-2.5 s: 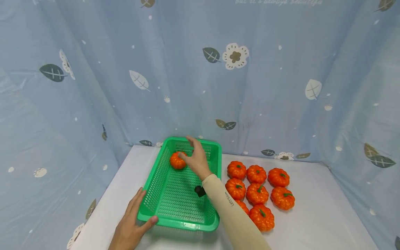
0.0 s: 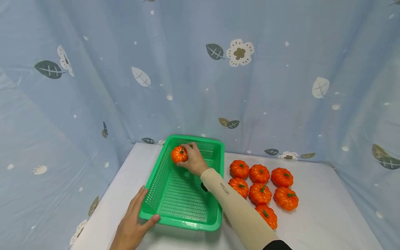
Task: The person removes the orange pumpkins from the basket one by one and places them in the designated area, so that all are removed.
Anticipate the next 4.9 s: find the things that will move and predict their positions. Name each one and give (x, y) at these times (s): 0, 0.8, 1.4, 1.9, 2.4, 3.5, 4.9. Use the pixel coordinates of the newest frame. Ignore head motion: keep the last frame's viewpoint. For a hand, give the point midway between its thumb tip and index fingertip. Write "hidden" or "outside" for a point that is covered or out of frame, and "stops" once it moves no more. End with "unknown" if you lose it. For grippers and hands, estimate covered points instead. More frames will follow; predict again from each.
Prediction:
small orange pumpkin: (179, 155) (196, 152) (229, 162) (258, 176) (284, 196) (292, 223) (289, 225)
right hand: (176, 155) (193, 152) (227, 162) (257, 177) (283, 196) (289, 224) (294, 197)

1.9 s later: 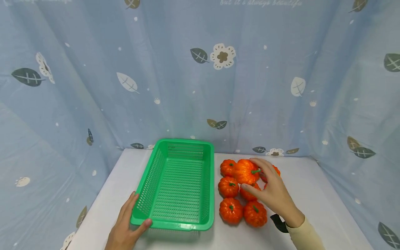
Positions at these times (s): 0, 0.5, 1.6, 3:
small orange pumpkin: (246, 172) (271, 189) (281, 215) (279, 217)
right hand: (246, 174) (271, 190) (279, 217) (281, 191)

